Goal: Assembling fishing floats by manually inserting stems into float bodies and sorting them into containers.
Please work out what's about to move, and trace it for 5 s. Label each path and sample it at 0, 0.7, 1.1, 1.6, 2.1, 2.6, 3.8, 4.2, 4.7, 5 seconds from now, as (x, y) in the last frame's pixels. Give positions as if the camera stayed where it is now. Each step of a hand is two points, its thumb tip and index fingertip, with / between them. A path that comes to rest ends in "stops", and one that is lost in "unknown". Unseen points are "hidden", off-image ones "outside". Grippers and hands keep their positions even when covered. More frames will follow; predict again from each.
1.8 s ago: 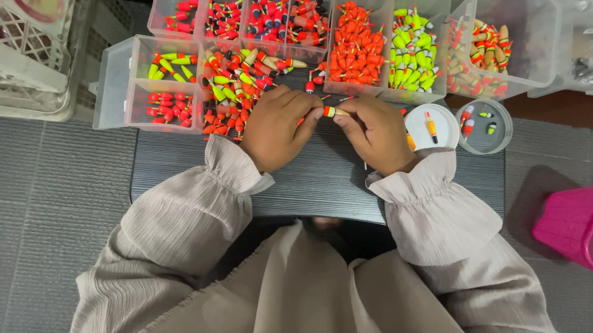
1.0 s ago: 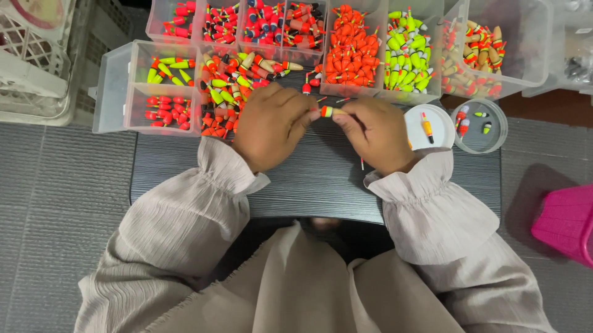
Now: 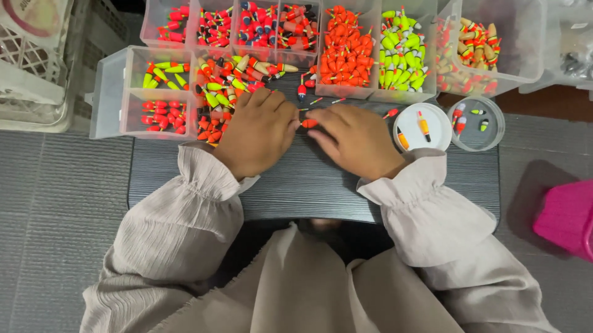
orange oval float: (309, 123) (321, 115) stops
left hand: (298, 122)/(290, 117) (306, 118)/(307, 116) stops
right hand: (311, 132)/(309, 115) (317, 120)/(318, 107) (316, 127)/(323, 104) (317, 124)/(319, 112) (315, 125)/(319, 104) (317, 122)/(318, 109) (320, 121)/(321, 107) (318, 126)/(323, 106) (321, 121)/(321, 110) (317, 125)/(322, 106)

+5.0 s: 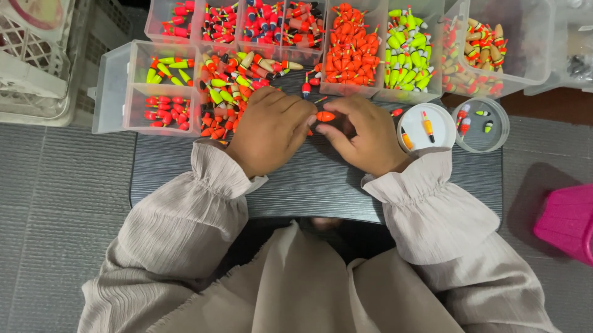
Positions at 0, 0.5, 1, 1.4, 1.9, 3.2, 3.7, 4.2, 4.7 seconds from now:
orange oval float: (325, 116) (346, 93) hidden hidden hidden hidden hidden hidden hidden
orange oval float: hidden (308, 132) (311, 130) (320, 117) stops
right hand: (320, 125)/(325, 106) (341, 98)/(340, 84) (311, 140)/(314, 121) (318, 122)/(319, 111) (318, 123)/(320, 112) (321, 124)/(319, 109) (323, 122)/(321, 113) (318, 124)/(322, 106) (321, 121)/(321, 110)

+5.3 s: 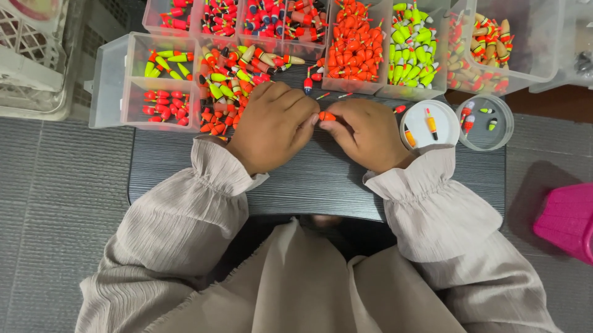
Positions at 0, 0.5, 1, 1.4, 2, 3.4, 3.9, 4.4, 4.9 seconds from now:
left hand: (319, 117)/(314, 110) (318, 115)/(314, 109) (319, 116)/(315, 110) (320, 113)/(317, 107) (278, 116)/(273, 98) (317, 116)/(314, 105) (315, 113)/(312, 107) (315, 114)/(314, 104) (312, 109)/(308, 104)
right hand: (322, 120)/(324, 110) (321, 122)/(326, 100) (322, 119)/(324, 107) (322, 120)/(326, 106) (344, 95)/(346, 70) (327, 117)/(320, 110) stops

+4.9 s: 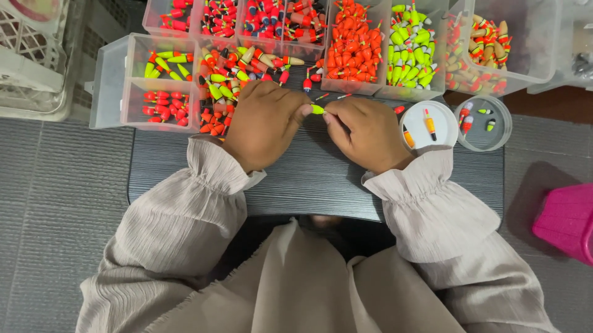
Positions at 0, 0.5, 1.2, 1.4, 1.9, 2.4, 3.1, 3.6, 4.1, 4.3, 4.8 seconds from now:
red and navy float: hidden hidden hidden hidden hidden (294, 125) (318, 115) (321, 112) stops
left hand: (311, 109)/(307, 104) (312, 108)/(314, 100) (316, 118)/(315, 106) (314, 114)/(313, 106) (253, 114)/(255, 108) (289, 129)/(288, 120) (308, 116)/(313, 114) (310, 112)/(314, 109) stops
right hand: (327, 114)/(323, 110) (328, 115)/(325, 116) (326, 116)/(324, 117) (325, 117)/(323, 117) (430, 50)/(437, 68) (319, 124)/(320, 111) (320, 119)/(321, 110) (320, 117)/(322, 106) (318, 119)/(323, 102) (320, 118)/(323, 107) (320, 120)/(322, 102)

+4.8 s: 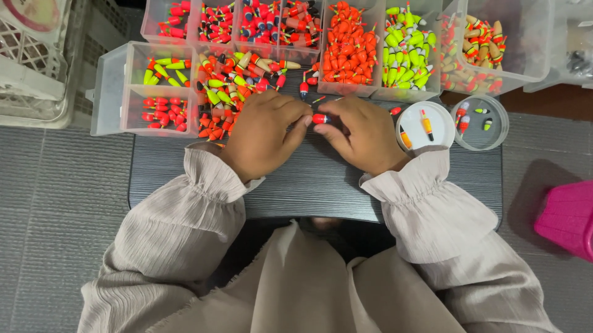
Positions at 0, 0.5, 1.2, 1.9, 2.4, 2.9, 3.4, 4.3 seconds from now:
neon yellow float with orange tip: hidden hidden hidden hidden hidden (296, 141) (307, 123) (311, 114)
left hand: (308, 119)/(313, 115) (309, 118)/(312, 114) (308, 116)/(312, 114) (289, 101)/(291, 100) (270, 145)/(259, 141) (293, 152)/(283, 145) (307, 120)/(302, 127) (303, 111)/(302, 123)
right hand: (317, 124)/(318, 106) (319, 123)/(320, 109) (321, 120)/(323, 106) (319, 121)/(320, 99) (323, 122)/(324, 107) (311, 142)/(303, 127) (319, 125)/(310, 118) (326, 120)/(319, 115)

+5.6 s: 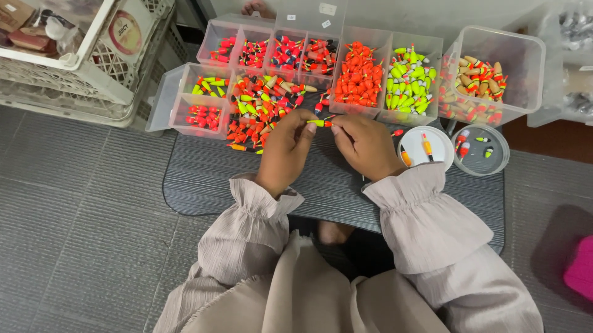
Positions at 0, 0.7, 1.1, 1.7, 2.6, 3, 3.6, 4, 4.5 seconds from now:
neon yellow float with orange tip: (320, 123) (204, 104) (201, 112) (195, 122) stops
left hand: (312, 124)/(317, 121) (207, 108)/(198, 100) (239, 118)/(239, 122) (327, 129)/(326, 122) (326, 130)/(330, 124) (325, 126)/(328, 122) (319, 118)/(323, 124) (323, 123)/(327, 121) (326, 129)/(327, 124)
right hand: (335, 128)/(329, 122) (329, 132)/(326, 122) (330, 131)/(327, 124) (336, 126)/(336, 119) (341, 128)/(338, 132) stops

